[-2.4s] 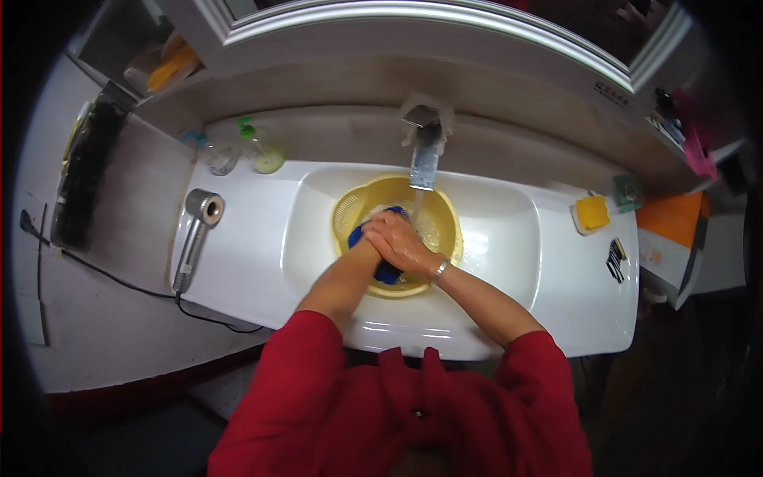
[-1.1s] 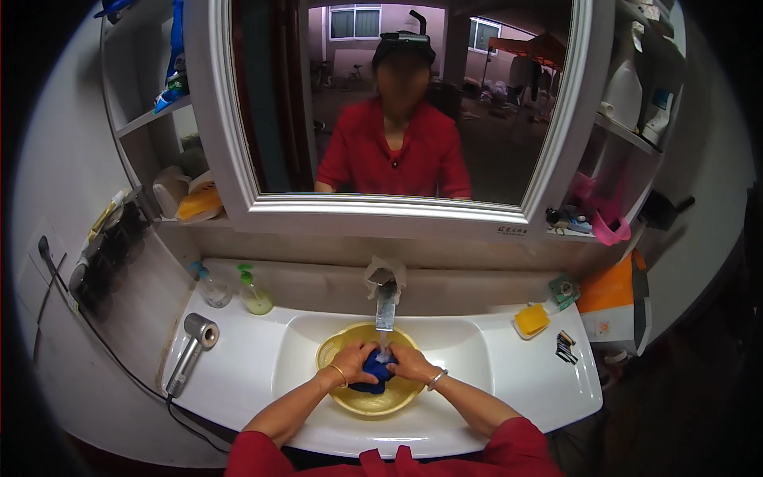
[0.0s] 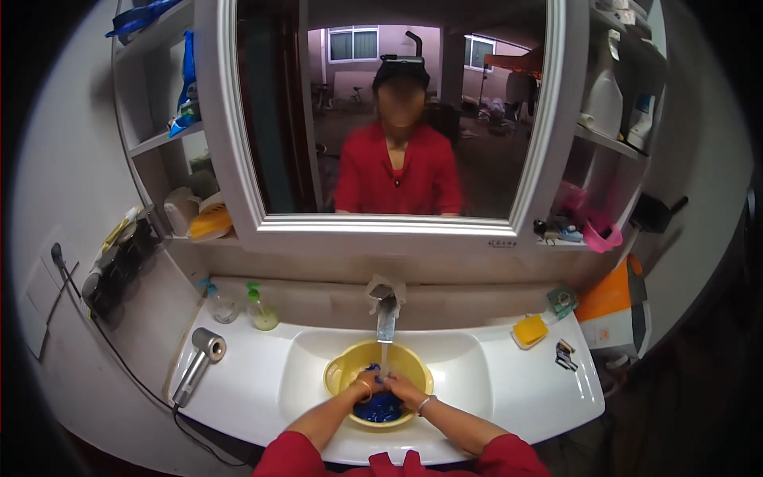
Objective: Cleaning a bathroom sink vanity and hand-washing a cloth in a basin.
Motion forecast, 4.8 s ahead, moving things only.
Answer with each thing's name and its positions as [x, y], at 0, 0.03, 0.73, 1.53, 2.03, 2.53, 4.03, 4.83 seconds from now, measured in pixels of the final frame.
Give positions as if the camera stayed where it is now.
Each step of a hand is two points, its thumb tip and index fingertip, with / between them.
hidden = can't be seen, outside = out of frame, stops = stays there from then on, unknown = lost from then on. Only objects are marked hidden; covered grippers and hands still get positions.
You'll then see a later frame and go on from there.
blue cloth: [379, 403] [380, 402] [384, 391] [393, 394] [389, 401] [400, 397] [384, 392] [390, 384]
left hand: [386, 388]/[380, 374] [390, 387]/[386, 377] [369, 381]/[361, 371] [396, 374]/[392, 373] [396, 397]/[395, 383] [402, 374]/[394, 370] [378, 406]/[378, 393] [381, 385]/[365, 364]
right hand: [385, 379]/[383, 380] [383, 379]/[381, 380] [407, 362]/[398, 367] [402, 374]/[388, 376] [401, 375]/[400, 379] [401, 373]/[391, 375] [388, 387]/[390, 381] [394, 356]/[393, 363]

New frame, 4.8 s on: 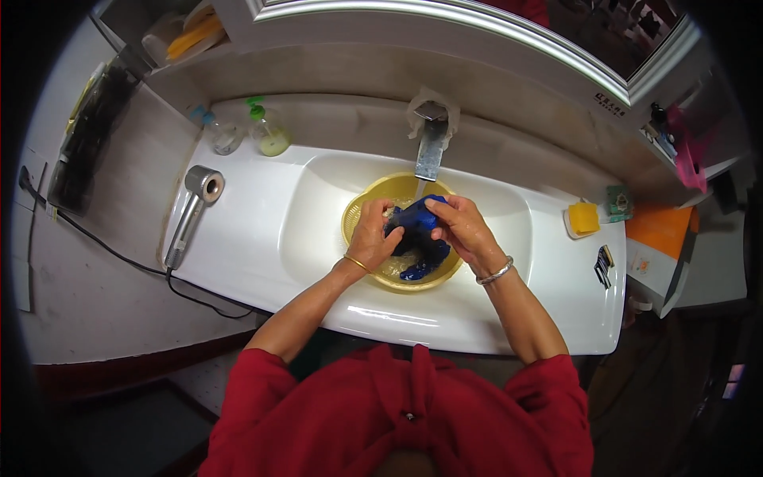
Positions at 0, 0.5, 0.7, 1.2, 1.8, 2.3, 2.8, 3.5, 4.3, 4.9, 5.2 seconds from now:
blue cloth: [417, 235] [421, 242] [415, 238] [419, 242] [426, 187] [403, 226] [414, 204] [407, 228] [440, 221] [413, 246] [441, 236]
left hand: [405, 233]/[390, 203] [408, 234]/[400, 228] [409, 246]/[407, 234] [401, 225]/[406, 220] [382, 120]/[387, 104] [385, 260]/[389, 255] [396, 162]/[408, 149] [389, 261]/[392, 254] [409, 212]/[396, 192] [412, 239]/[416, 222] [466, 252]/[466, 231]
right hand: [430, 200]/[428, 208] [428, 217]/[429, 222] [407, 235]/[413, 226] [434, 226]/[442, 224] [474, 140]/[484, 138] [408, 254]/[402, 247] [454, 166]/[452, 172] [409, 265]/[407, 259] [482, 166]/[469, 183] [424, 218]/[418, 222] [430, 216]/[418, 210]

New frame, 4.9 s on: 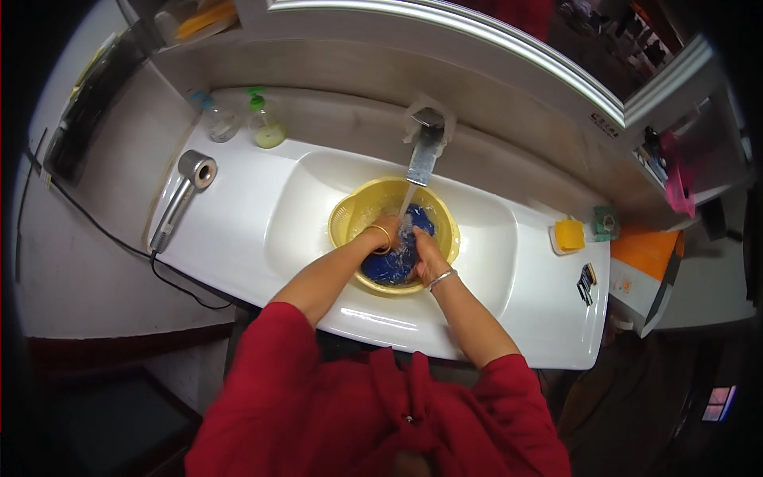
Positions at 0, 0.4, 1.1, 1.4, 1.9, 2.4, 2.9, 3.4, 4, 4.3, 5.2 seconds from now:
blue cloth: [399, 250] [429, 242] [403, 252] [431, 244] [401, 239] [411, 251] [416, 245] [402, 238] [432, 246] [411, 241] [386, 231]
left hand: [399, 244]/[404, 227] [452, 259]/[454, 240] [393, 246]/[399, 230] [450, 269]/[452, 248] [378, 240]/[377, 216] [415, 249]/[425, 234] [406, 252]/[413, 224] [393, 251]/[400, 232] [437, 250]/[441, 239] [383, 245]/[395, 227] [411, 261]/[405, 245]
right hand: [413, 224]/[407, 228] [419, 222]/[408, 215] [422, 227]/[417, 233] [428, 229]/[414, 226] [439, 222]/[439, 221] [429, 227]/[412, 229] [437, 225]/[427, 224] [413, 224]/[420, 220] [424, 219]/[416, 219] [441, 220]/[433, 219] [421, 234]/[425, 222]

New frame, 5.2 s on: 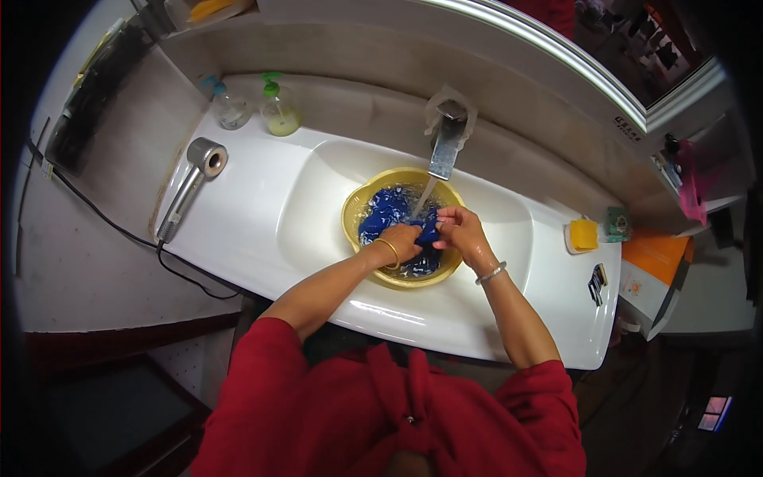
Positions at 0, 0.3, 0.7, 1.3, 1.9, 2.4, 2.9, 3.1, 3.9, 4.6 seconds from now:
blue cloth: [402, 224] [412, 230] [414, 215] [423, 232] [423, 237] [499, 152] [410, 232] [411, 221] [467, 206] [434, 231]
left hand: [426, 255]/[420, 238] [425, 226]/[429, 216] [371, 174]/[382, 169] [424, 210]/[428, 202] [405, 232]/[407, 218] [473, 30]/[502, 6] [390, 238]/[394, 234] [387, 255]/[388, 253] [423, 220]/[430, 199] [418, 210]/[429, 175]
right hand: [438, 228]/[441, 216] [414, 258]/[419, 235] [452, 222]/[456, 213] [466, 216]/[462, 190] [467, 230]/[467, 227] [644, 108]/[638, 76] [417, 249]/[410, 241] [411, 267]/[401, 252] [543, 157]/[528, 152] [450, 230]/[426, 225]

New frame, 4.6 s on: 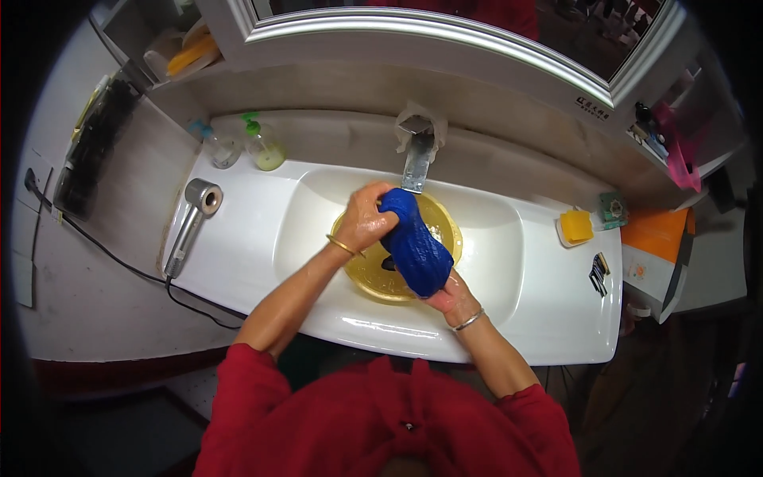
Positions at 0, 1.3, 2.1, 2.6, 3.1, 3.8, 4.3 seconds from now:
blue cloth: [415, 243] [392, 252] [395, 253] [503, 264] [519, 287] [511, 287] [501, 288]
yellow plastic basin: [398, 243] [398, 243] [398, 243] [394, 240] [414, 242] [343, 234] [281, 188]
left hand: [394, 225]/[403, 190] [387, 216]/[390, 213] [409, 237]/[399, 227] [345, 233]/[331, 230] [359, 230]/[350, 224] [320, 247]/[325, 251] [239, 242]/[239, 261]
right hand: [431, 240]/[408, 238] [389, 255]/[377, 261] [374, 268]/[385, 246] [503, 273]/[485, 272] [515, 295]/[497, 292] [506, 292]/[490, 294] [503, 289]/[485, 289]

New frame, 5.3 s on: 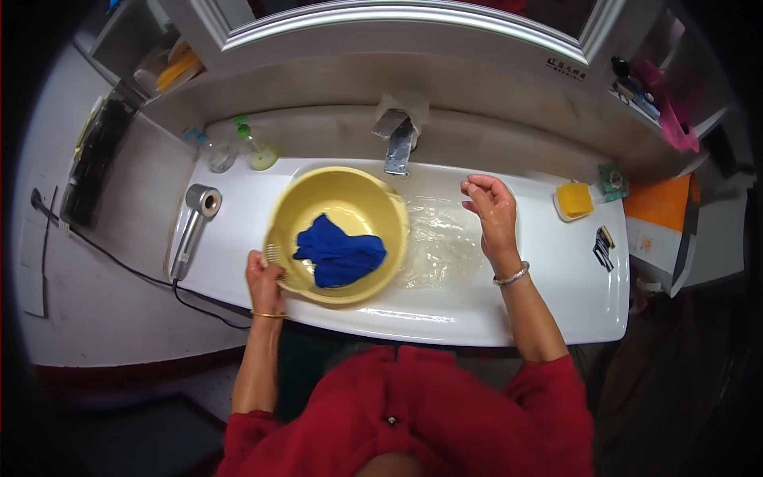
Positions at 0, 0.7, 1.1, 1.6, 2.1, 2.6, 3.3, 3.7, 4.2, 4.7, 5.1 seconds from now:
yellow plastic basin: [337, 235] [363, 227] [395, 215] [403, 209] [408, 215] [413, 222] [407, 228] [403, 232] [403, 232] [402, 230] [394, 232]
chrome faucet handle: [391, 123] [391, 123] [388, 124] [402, 111] [406, 109] [406, 109] [406, 109] [406, 109] [406, 109] [406, 109] [398, 110]
left hand: [280, 265]/[267, 264] [310, 260]/[297, 256] [346, 244]/[331, 240] [358, 236]/[342, 235] [359, 235]/[350, 228] [364, 229]/[349, 231] [334, 282]/[326, 275] [334, 286]/[327, 281] [334, 289]/[327, 284] [342, 162]/[339, 149] [399, 92]/[400, 95]
right hand: [472, 185]/[471, 179] [418, 148]/[416, 140] [403, 145]/[399, 128] [422, 117]/[414, 110] [461, 228]/[460, 230] [459, 246]/[455, 244] [451, 252]/[448, 250] [445, 254]/[442, 251] [446, 254]/[443, 251] [442, 252]/[445, 253] [439, 255]/[445, 249]

